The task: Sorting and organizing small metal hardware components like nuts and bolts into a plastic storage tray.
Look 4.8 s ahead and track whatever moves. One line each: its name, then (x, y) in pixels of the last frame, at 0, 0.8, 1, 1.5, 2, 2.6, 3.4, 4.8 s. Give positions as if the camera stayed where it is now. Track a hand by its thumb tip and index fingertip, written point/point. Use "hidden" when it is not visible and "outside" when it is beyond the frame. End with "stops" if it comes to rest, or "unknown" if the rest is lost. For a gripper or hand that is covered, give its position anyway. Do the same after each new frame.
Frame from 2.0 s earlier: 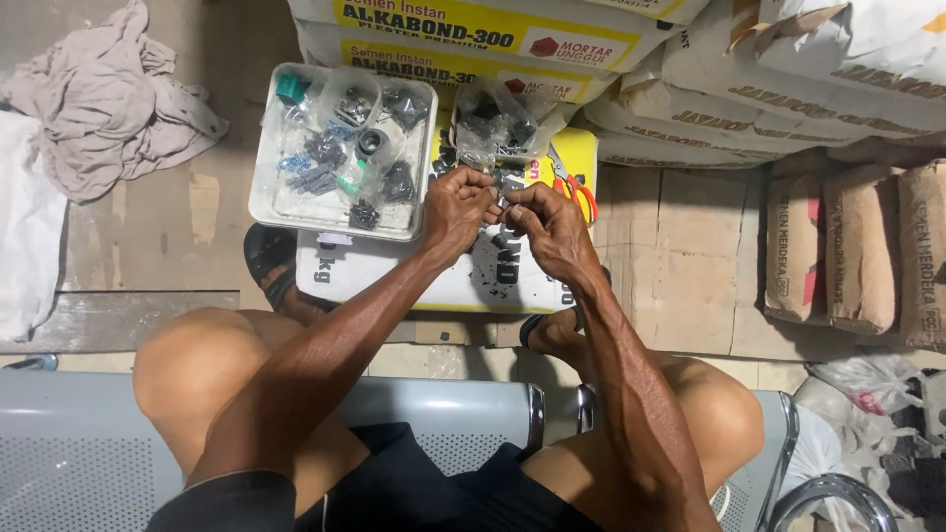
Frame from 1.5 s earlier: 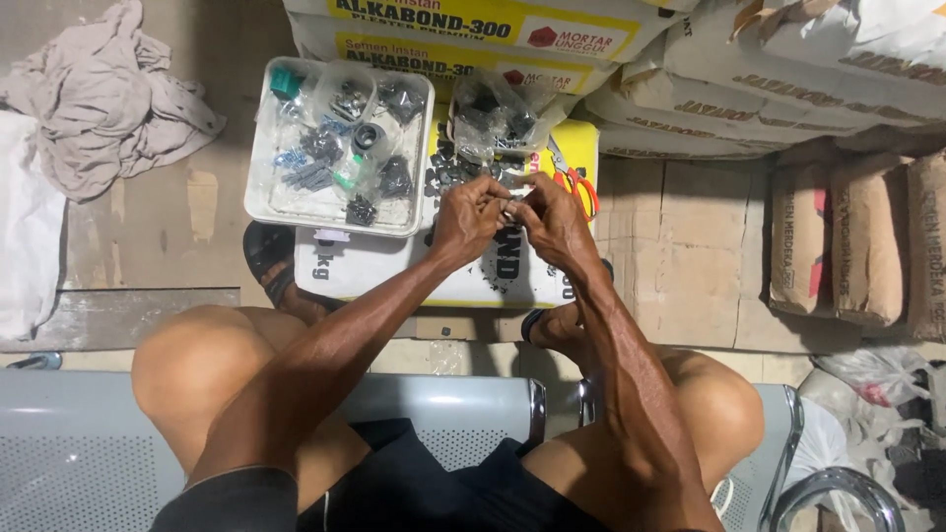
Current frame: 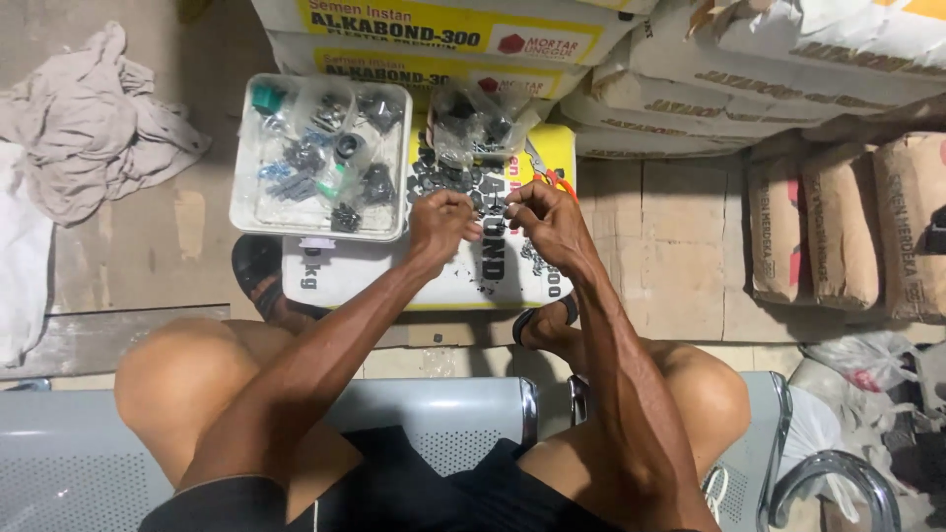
small black plastic part: (477, 216) (482, 206) (489, 202) (497, 216) hidden hidden hidden hidden
small black plastic part: hidden hidden hidden hidden (455, 222) (455, 220) (480, 219) hidden
small metal fastener: hidden hidden hidden hidden hidden (533, 214) (487, 220) hidden
left hand: (465, 209)/(471, 206) (470, 195)/(473, 191) (483, 201)/(489, 196) (448, 245)/(449, 237) (456, 240)/(454, 236) (468, 218)/(473, 219) (470, 202)/(471, 199) (438, 238)/(441, 232)
right hand: (512, 208)/(505, 203) (496, 207)/(491, 202) (496, 205)/(494, 196) (500, 222)/(506, 216) (536, 240)/(533, 243) (530, 212)/(523, 217) (490, 215)/(484, 215) (532, 206)/(523, 205)

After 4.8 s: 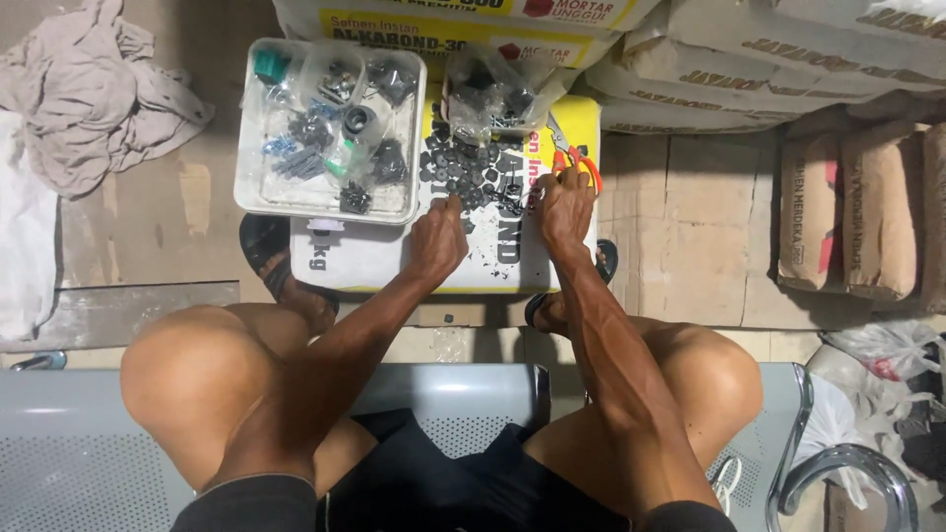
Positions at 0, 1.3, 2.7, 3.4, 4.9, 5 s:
small black plastic part: (452, 202) (514, 181) (518, 179) hidden hidden hidden
small black plastic part: hidden hidden hidden (459, 210) (494, 181) (499, 183)
left hand: (452, 222)/(456, 215) (509, 175)/(508, 170) (510, 185)/(523, 178) (466, 231)/(461, 223) (490, 174)/(490, 167) (494, 176)/(495, 171)
right hand: (552, 188)/(543, 186) (525, 186)/(525, 171) (521, 183)/(522, 172) (554, 222)/(550, 222) (514, 198)/(510, 187) (515, 196)/(510, 187)

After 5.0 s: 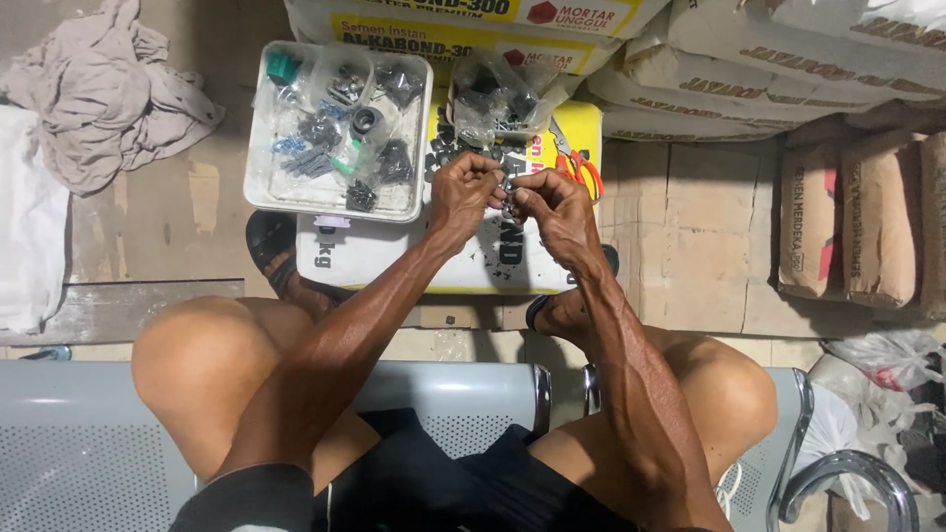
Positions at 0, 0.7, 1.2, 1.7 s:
small black plastic part: (503, 180) (532, 199) hidden hidden
left hand: (498, 173)/(498, 169) (471, 226)/(471, 222) (464, 226)/(462, 225) (471, 199)/(476, 215)
right hand: (518, 193)/(513, 184) (533, 208)/(535, 200) (549, 239)/(544, 233) (540, 201)/(533, 200)

